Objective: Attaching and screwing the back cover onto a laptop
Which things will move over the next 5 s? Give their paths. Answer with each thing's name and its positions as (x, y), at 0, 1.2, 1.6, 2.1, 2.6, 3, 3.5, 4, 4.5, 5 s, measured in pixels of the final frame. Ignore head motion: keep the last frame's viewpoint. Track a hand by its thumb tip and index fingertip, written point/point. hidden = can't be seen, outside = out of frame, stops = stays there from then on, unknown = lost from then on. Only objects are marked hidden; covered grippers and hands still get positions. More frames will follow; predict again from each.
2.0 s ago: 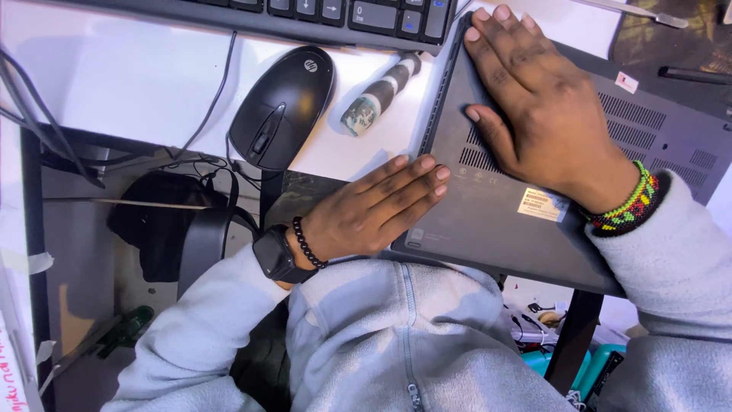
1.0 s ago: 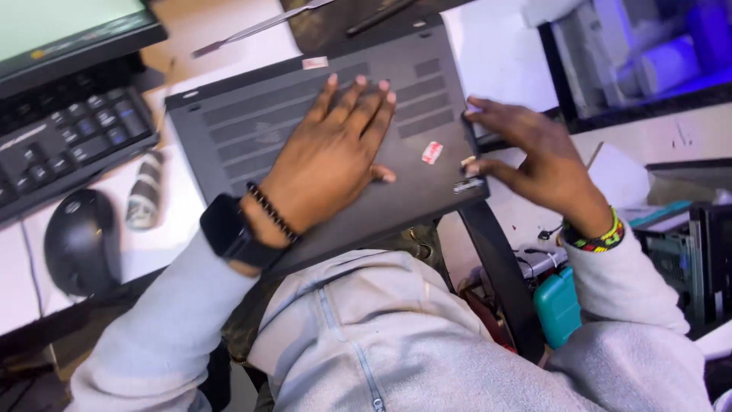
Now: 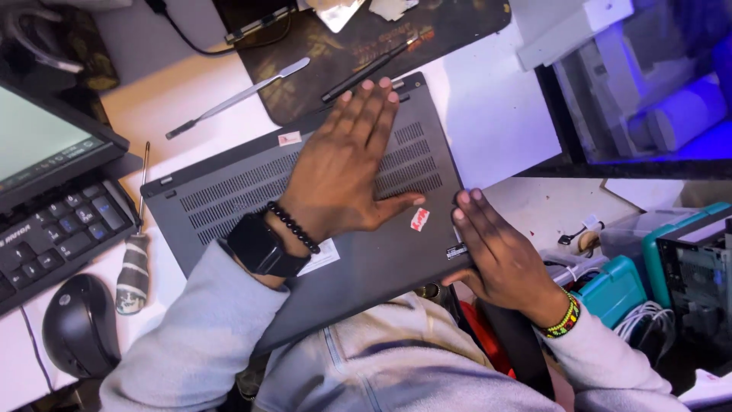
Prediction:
left hand: (427, 199)/(393, 96) (348, 299)/(351, 260) (342, 302)/(352, 263) (299, 311)/(299, 273) (302, 317)/(297, 277) (332, 333)/(289, 263) (318, 260)/(274, 171) (323, 241)/(281, 161) (303, 228)/(241, 158) (294, 219)/(231, 152)
right hand: (438, 282)/(456, 214) (461, 246)/(453, 248) (462, 242)/(454, 246) (397, 291)/(389, 256) (377, 290)/(354, 255) (390, 282)/(368, 209) (390, 163)/(384, 107) (384, 153)/(380, 93) (313, 199)/(293, 136) (311, 190)/(290, 136)

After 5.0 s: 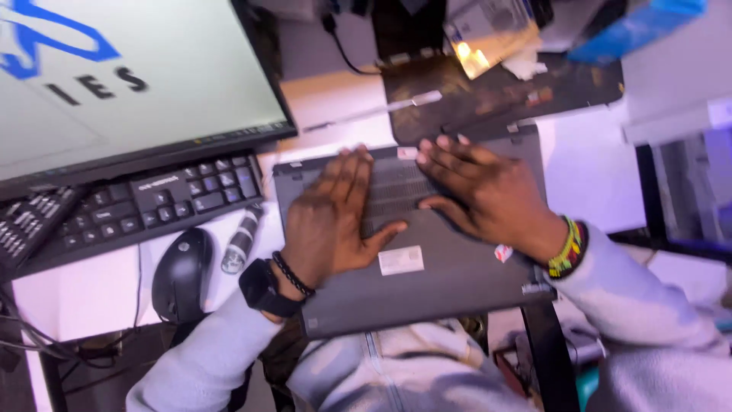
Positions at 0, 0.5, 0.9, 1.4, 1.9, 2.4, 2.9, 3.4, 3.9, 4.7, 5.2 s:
black precision screwdriver: (486, 112) (486, 112) (486, 112) (486, 112) (486, 112) (486, 112) (486, 112) (486, 112) (486, 112) (488, 109) (615, 81)
left hand: (404, 223)/(368, 154) (340, 234)/(309, 180) (341, 227)/(305, 167) (378, 216)/(373, 177) (506, 203)/(512, 133) (500, 187)/(516, 138) (421, 308)/(445, 275) (422, 310)/(445, 276) (481, 277)/(470, 178) (476, 263)/(466, 174) (478, 258)/(469, 175)
right hand: (422, 201)/(418, 152) (500, 210)/(507, 142) (509, 205)/(508, 130) (515, 206)/(525, 132) (520, 198)/(531, 125) (528, 205)/(556, 152) (540, 287)/(530, 285) (536, 280)/(529, 286) (500, 285)/(507, 229) (519, 99)/(515, 92) (568, 119)/(591, 96)

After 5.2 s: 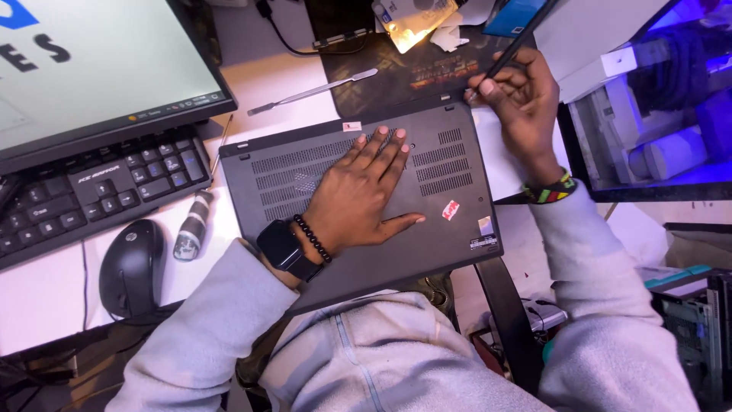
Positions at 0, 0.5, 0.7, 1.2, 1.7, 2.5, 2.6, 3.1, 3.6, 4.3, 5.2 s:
black precision screwdriver: (515, 46) (497, 52) (494, 51) (494, 56) (492, 59) (485, 62) (489, 55) (487, 65) (485, 68) (475, 63) (489, 70)
left hand: (422, 221)/(406, 145) (421, 219)/(405, 146) (421, 218)/(405, 146) (422, 217)/(405, 145) (421, 217)/(405, 144) (488, 83)/(480, 30) (516, 53)/(512, 16) (496, 45)/(515, 32) (506, 59)/(511, 26) (499, 51)/(504, 23) (460, 73)/(511, 40)
right hand: (483, 84)/(499, 62) (471, 78)/(486, 60) (468, 80)/(483, 60) (471, 79)/(487, 63) (475, 77)/(490, 60) (465, 86)/(469, 89) (473, 89)/(490, 104) (471, 93)/(486, 96) (473, 87)/(491, 90) (468, 86)/(485, 91) (478, 86)/(484, 109)

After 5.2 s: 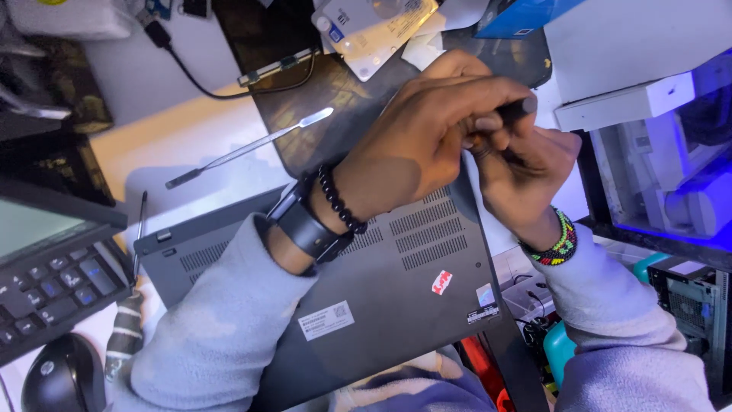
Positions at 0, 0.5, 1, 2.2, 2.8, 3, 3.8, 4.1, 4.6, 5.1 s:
black precision screwdriver: (492, 120) (518, 152) (422, 185) (313, 162) (346, 178) (331, 182) (324, 189) (310, 181) (294, 180) (306, 188)
left hand: (450, 130)/(526, 96) (484, 160)/(505, 102) (259, 319)/(247, 267) (224, 306)/(229, 283) (308, 267)/(257, 218) (292, 208)/(305, 174) (255, 199)/(285, 186) (260, 190)/(274, 183) (241, 200)/(267, 200) (270, 207)/(271, 189)
right hand: (476, 132)/(484, 158) (469, 171)/(499, 147) (400, 214)/(404, 186) (291, 182)/(305, 168) (320, 190)/(353, 185) (331, 176)/(364, 182) (310, 186)/(333, 176) (309, 183)/(358, 194) (309, 192)/(327, 186) (325, 179)/(341, 191)

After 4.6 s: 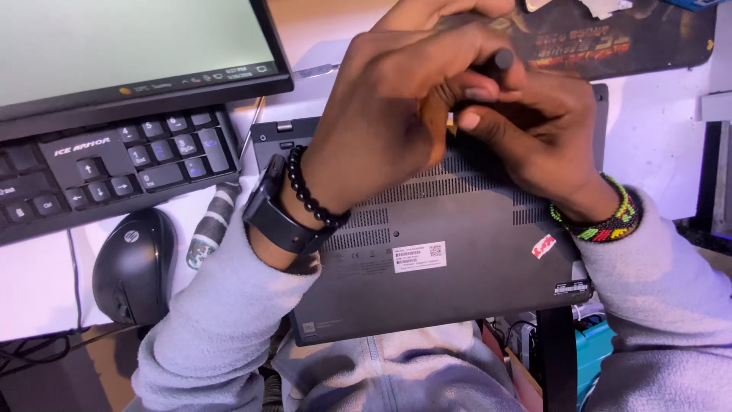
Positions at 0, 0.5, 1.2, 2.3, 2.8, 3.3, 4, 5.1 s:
black precision screwdriver: (478, 82) (487, 95) (325, 104) (258, 129) (261, 126) (254, 135) (258, 118) (236, 120)
left hand: (444, 80)/(507, 74) (494, 88)/(509, 65) (271, 201)/(279, 181) (294, 219)/(284, 195) (245, 212)/(231, 205) (174, 176)/(169, 137) (229, 139)/(194, 111) (167, 138)/(196, 112)
right hand: (457, 112)/(475, 111) (472, 104)/(494, 118) (291, 134)/(303, 115) (224, 151)/(242, 135) (234, 148)/(246, 145) (270, 129)/(284, 132) (293, 118)/(345, 151) (261, 137)/(296, 155)

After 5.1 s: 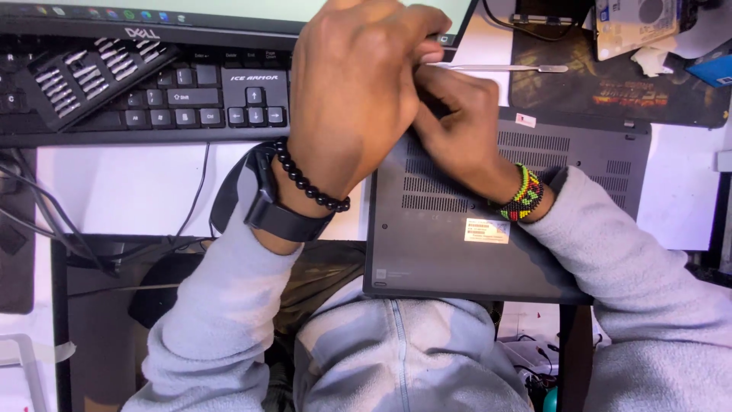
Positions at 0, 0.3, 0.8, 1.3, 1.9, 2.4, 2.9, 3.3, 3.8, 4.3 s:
black precision screwdriver: (421, 59) (409, 63) (427, 59) (413, 57) (425, 60) (418, 62) (414, 59) (412, 63) (429, 71) (431, 209)
left hand: (400, 48)/(437, 31) (378, 77)/(438, 27) (405, 44)/(436, 41) (419, 35)/(425, 18) (401, 57)/(437, 25) (388, 72)/(442, 46) (430, 30)/(421, 27) (383, 54)/(424, 40) (389, 82)/(455, 23) (368, 271)/(365, 242)
right hand: (409, 89)/(428, 108) (401, 88)/(403, 83) (415, 89)/(427, 103) (398, 82)/(404, 88) (417, 82)/(429, 102) (403, 89)/(407, 93) (402, 84)/(416, 96) (399, 89)/(399, 88) (400, 94)/(421, 111) (409, 222)/(411, 213)

